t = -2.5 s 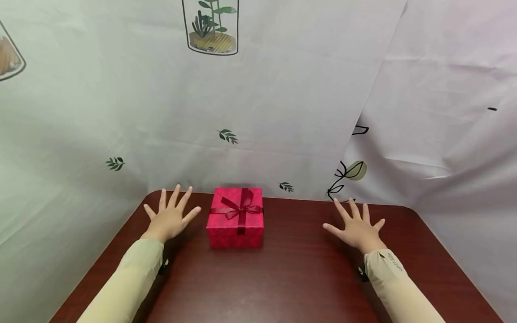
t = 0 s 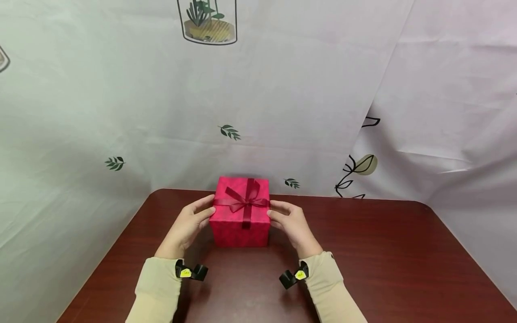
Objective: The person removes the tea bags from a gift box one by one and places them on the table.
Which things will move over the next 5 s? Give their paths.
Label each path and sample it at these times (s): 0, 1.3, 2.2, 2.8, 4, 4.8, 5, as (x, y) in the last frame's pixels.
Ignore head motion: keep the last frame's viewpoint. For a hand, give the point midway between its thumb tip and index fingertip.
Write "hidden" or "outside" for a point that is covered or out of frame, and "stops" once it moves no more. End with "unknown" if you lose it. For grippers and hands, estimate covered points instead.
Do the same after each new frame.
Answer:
red gift box lid with bow: (241, 202) (229, 185) (204, 192) (184, 203) (188, 222) (187, 225) (177, 223)
left hand: (209, 203) (186, 185) (163, 188) (140, 197) unknown
right hand: (265, 208) (256, 200) (225, 215) (199, 223) (188, 241) (191, 247) (192, 248)

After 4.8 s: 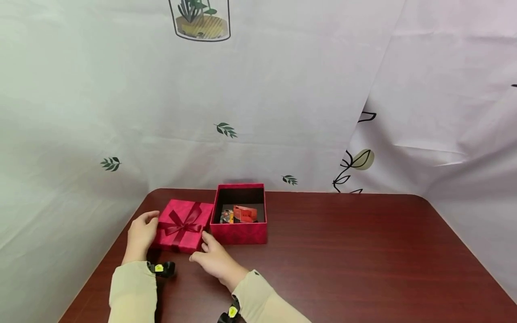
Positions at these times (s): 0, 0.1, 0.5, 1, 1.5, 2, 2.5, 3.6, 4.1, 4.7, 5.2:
red gift box lid with bow: (182, 225) (171, 223) stops
red and black tea bag: (245, 214) (245, 214) (245, 214) (245, 214) (245, 214) (245, 214) (237, 213) (232, 212) (231, 209) (232, 209) (233, 203)
left hand: (149, 217) (150, 213) (162, 197) (198, 196) (214, 207) stops
right hand: (189, 246) (190, 248) (206, 243) (244, 210) (246, 199) (238, 205) (236, 214) (233, 215) (234, 213) (232, 207) (234, 199)

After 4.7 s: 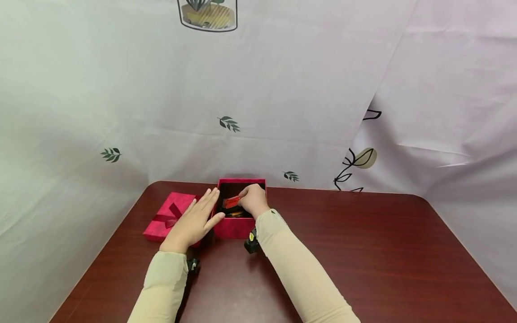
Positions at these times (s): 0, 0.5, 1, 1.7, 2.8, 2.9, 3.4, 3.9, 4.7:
red and black tea bag: (233, 205) (235, 199) (234, 198) (259, 186) (291, 202) (291, 204) (289, 210) stops
right hand: (233, 202) (236, 195) (237, 194) (267, 186) (299, 203) (299, 205) (297, 210) (292, 215) (283, 205)

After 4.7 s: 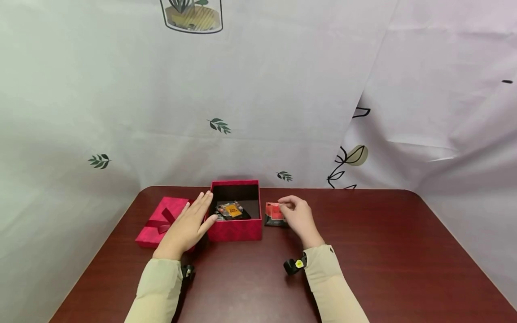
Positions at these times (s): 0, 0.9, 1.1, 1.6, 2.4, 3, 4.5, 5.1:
tea bag with orange label: (232, 211) (232, 211) (232, 211) (232, 211) (227, 210) (227, 209) (251, 198) (281, 195)
right hand: (276, 206) (237, 195) (232, 195) (227, 201) (227, 215) (229, 198) (257, 189) (291, 188)

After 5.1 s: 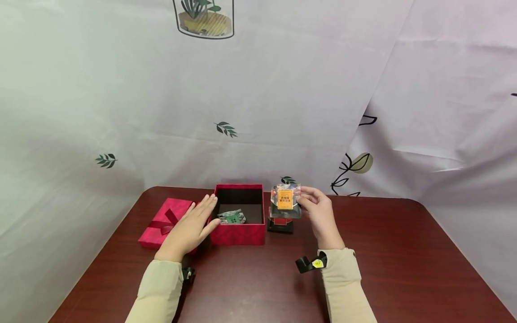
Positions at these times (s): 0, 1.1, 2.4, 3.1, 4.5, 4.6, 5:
tea bag with orange label: (285, 200) (313, 209) (306, 221) stops
right hand: (295, 193) (323, 204) (317, 214) (289, 205) (232, 206) (232, 208) (233, 216)

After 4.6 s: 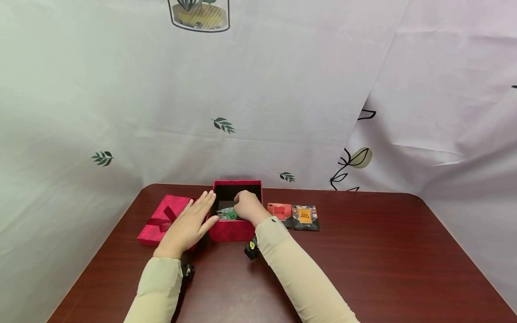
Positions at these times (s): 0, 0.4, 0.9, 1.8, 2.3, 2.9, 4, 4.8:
tea bag with green label: (229, 214) (229, 214) (229, 214) (229, 208) (242, 195) (291, 193) (336, 210) (333, 218)
right hand: (230, 205) (232, 213) (233, 212) (231, 196) (248, 185) (304, 185) (347, 200) (344, 210)

